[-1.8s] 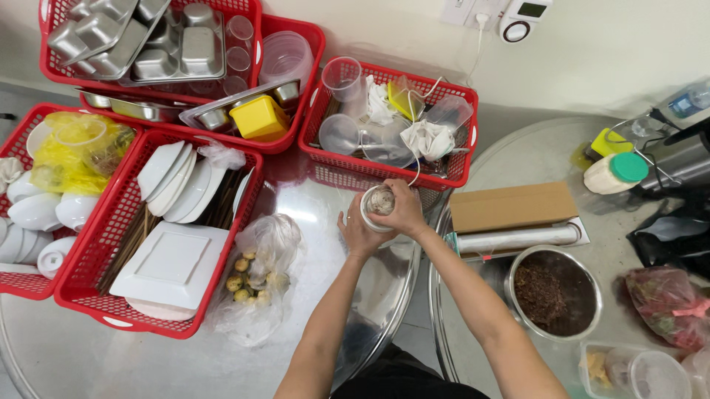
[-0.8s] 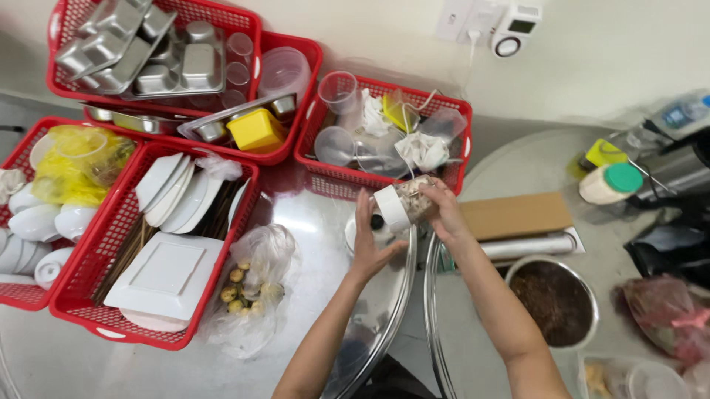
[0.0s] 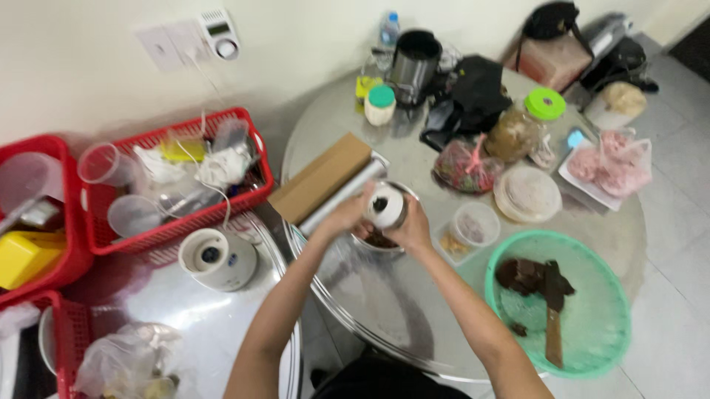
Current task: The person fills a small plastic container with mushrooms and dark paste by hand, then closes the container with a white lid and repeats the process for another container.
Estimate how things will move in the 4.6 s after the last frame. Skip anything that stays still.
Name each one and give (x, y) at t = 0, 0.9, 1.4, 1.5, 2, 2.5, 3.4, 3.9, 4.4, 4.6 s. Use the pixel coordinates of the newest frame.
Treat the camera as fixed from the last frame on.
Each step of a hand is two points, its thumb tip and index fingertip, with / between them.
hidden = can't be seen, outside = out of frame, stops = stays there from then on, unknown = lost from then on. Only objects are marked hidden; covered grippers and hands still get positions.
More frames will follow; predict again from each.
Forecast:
clear plastic blender jar with mushrooms: (394, 211) (413, 186) (414, 185) (412, 186) (405, 187) (412, 188) (421, 194) (408, 187) (410, 178) (409, 178)
white blender jar lid with blades: (384, 206) (403, 175) (396, 156) (385, 156) (360, 189) (363, 198) (398, 253) stops
left hand: (367, 188)/(375, 205) (406, 161)/(383, 155) (396, 143)/(386, 148) (383, 138)/(389, 157) (348, 170)/(366, 172) (348, 185)/(359, 187) (389, 245)/(390, 237) (381, 203)/(404, 189) (387, 190)/(406, 180) (389, 191)/(403, 183)
right hand: (384, 226)/(403, 194) (393, 197)/(421, 173) (395, 194)/(424, 172) (394, 197)/(424, 170) (388, 202)/(416, 172) (401, 201)/(422, 174) (406, 209)/(432, 179) (404, 204)/(413, 168) (402, 195)/(415, 161) (401, 197)/(414, 162)

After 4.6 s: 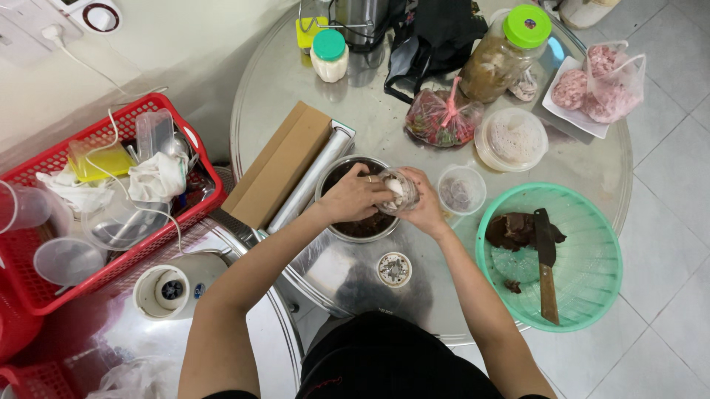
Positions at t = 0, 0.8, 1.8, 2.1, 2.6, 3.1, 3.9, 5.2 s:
clear plastic blender jar with mushrooms: (396, 191) (398, 193) (406, 210) (427, 222) (436, 224) (422, 243) (414, 226) (385, 198)
white blender jar lid with blades: (394, 269) (394, 269) (394, 269) (394, 269) (394, 269) (398, 271) (369, 245) (368, 191)
left hand: (375, 208)/(390, 198) (368, 206)/(372, 203) (400, 212)/(406, 200) (420, 223)/(424, 211) (413, 224)/(419, 208) (393, 306)/(388, 249) (379, 271)/(358, 223) (382, 192)/(348, 176)
right hand: (390, 212)/(400, 172) (393, 210)/(402, 174) (395, 232)/(409, 190) (415, 240)/(433, 203) (421, 248)/(442, 213) (407, 263)/(431, 227) (401, 246)/(429, 208) (369, 214)/(386, 176)

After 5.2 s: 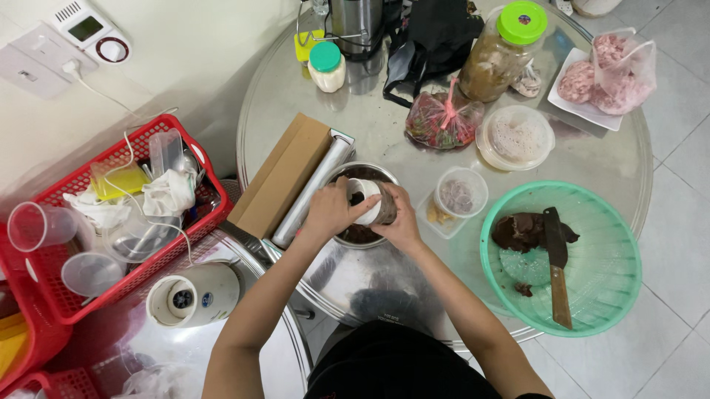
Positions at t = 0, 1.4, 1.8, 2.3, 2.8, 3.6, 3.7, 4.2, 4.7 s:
clear plastic blender jar with mushrooms: (383, 206) (385, 213) (395, 219) (379, 252) (334, 304) (202, 327) (204, 323) (193, 327) (190, 316)
white blender jar lid with blades: (364, 201) (365, 195) (384, 192) (362, 231) (306, 293) (204, 341) (205, 333) (194, 337) (192, 326)
left hand: (377, 200)/(345, 186) (378, 192)/(341, 159) (329, 178)/(314, 163) (370, 253)/(363, 180) (291, 315)/(284, 235) (254, 321)/(182, 331) (255, 315)/(180, 325) (254, 305)/(190, 305) (249, 299)/(184, 306)
right hand: (368, 223)/(382, 185) (370, 229)/(387, 190) (395, 230)/(405, 191) (403, 229)/(354, 238) (348, 273)/(308, 305) (227, 313)/(182, 319) (232, 305)/(187, 321) (216, 331)/(169, 331) (202, 330)/(171, 299)

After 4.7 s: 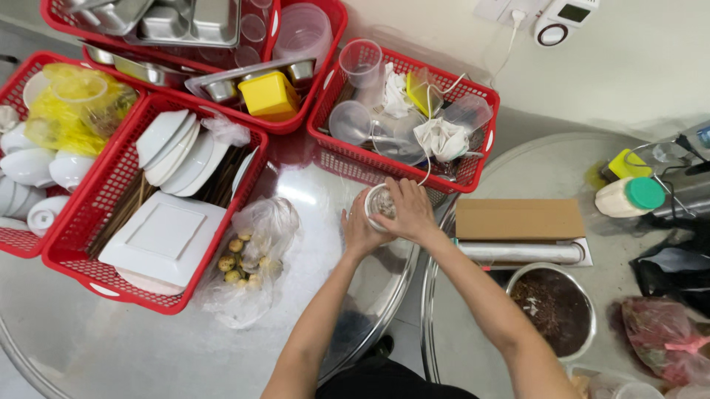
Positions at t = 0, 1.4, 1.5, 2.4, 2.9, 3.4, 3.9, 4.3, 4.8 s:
white blender jar lid with blades: (379, 209) (386, 203) (389, 203) stops
left hand: (399, 235)/(367, 190) (374, 252)/(355, 195) (370, 249)/(354, 198) (381, 245)/(356, 203) (381, 246)/(358, 201) (378, 245)/(358, 201) (374, 242)/(358, 200) (377, 248)/(358, 201) (380, 248)/(357, 201)
right hand: (374, 218)/(388, 181) (384, 211)/(384, 182) (407, 185)/(405, 176) (407, 207)/(403, 199) stops

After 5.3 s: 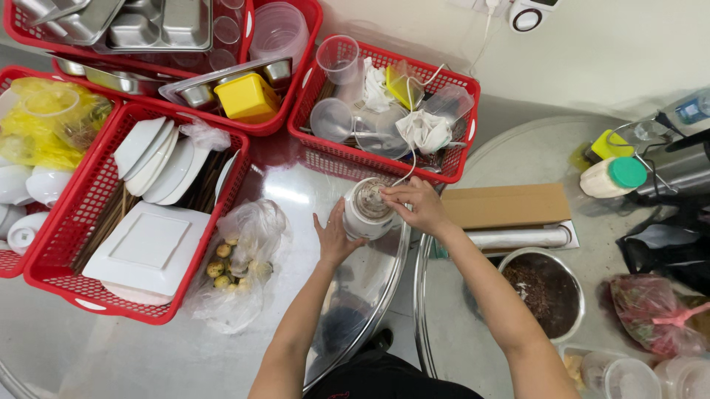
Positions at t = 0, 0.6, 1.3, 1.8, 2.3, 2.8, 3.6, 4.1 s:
clear plastic blender jar with mushrooms: (373, 199) (370, 197) (372, 198) (373, 197) (373, 226) (383, 247) (382, 207) (384, 203)
white blender jar lid with blades: (369, 206) (366, 204) (370, 205) (370, 202) (370, 226) (380, 237) (379, 210) (377, 208)
left hand: (368, 244)/(341, 202) (368, 241)/(341, 202) (369, 246)/(341, 203) (383, 234)/(346, 181) (383, 250)/(353, 205) (385, 269)/(366, 222) (385, 234)/(357, 191) (385, 236)/(358, 194)
right hand: (388, 205)/(382, 199) (385, 203)/(380, 197) (388, 203)/(383, 197) (398, 201)/(395, 180) (396, 240)/(391, 217) (431, 241)/(439, 220) (383, 232)/(398, 190) (373, 222)/(384, 182)

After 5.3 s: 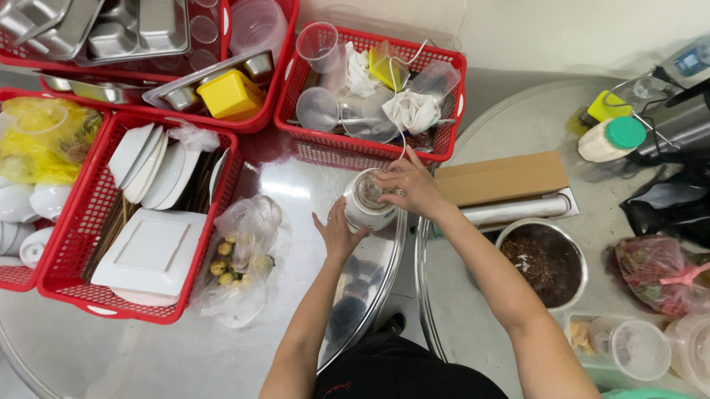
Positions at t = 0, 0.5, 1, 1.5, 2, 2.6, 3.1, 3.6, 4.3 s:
clear plastic blender jar with mushrooms: (375, 188) (374, 187) (373, 186) (373, 186) (373, 178) (391, 174) (447, 242) (518, 267) (555, 267)
white blender jar lid with blades: (371, 195) (371, 193) (370, 191) (369, 195) (368, 188) (383, 181) (435, 223) (513, 249) (562, 251)
left hand: (371, 233)/(344, 200) (374, 233)/(344, 195) (394, 215)/(355, 177) (393, 217)/(361, 176) (391, 200)/(357, 174) (403, 217)/(362, 161) (435, 230)/(445, 193) (540, 259)/(525, 213) (535, 270)/(584, 216)
right hand: (382, 203)/(378, 183) (384, 202)/(379, 181) (364, 206)/(379, 164) (365, 198)/(378, 172) (359, 188)/(378, 156) (376, 185)/(386, 151) (465, 238)/(452, 215) (493, 274)/(532, 251) (532, 275)/(579, 258)

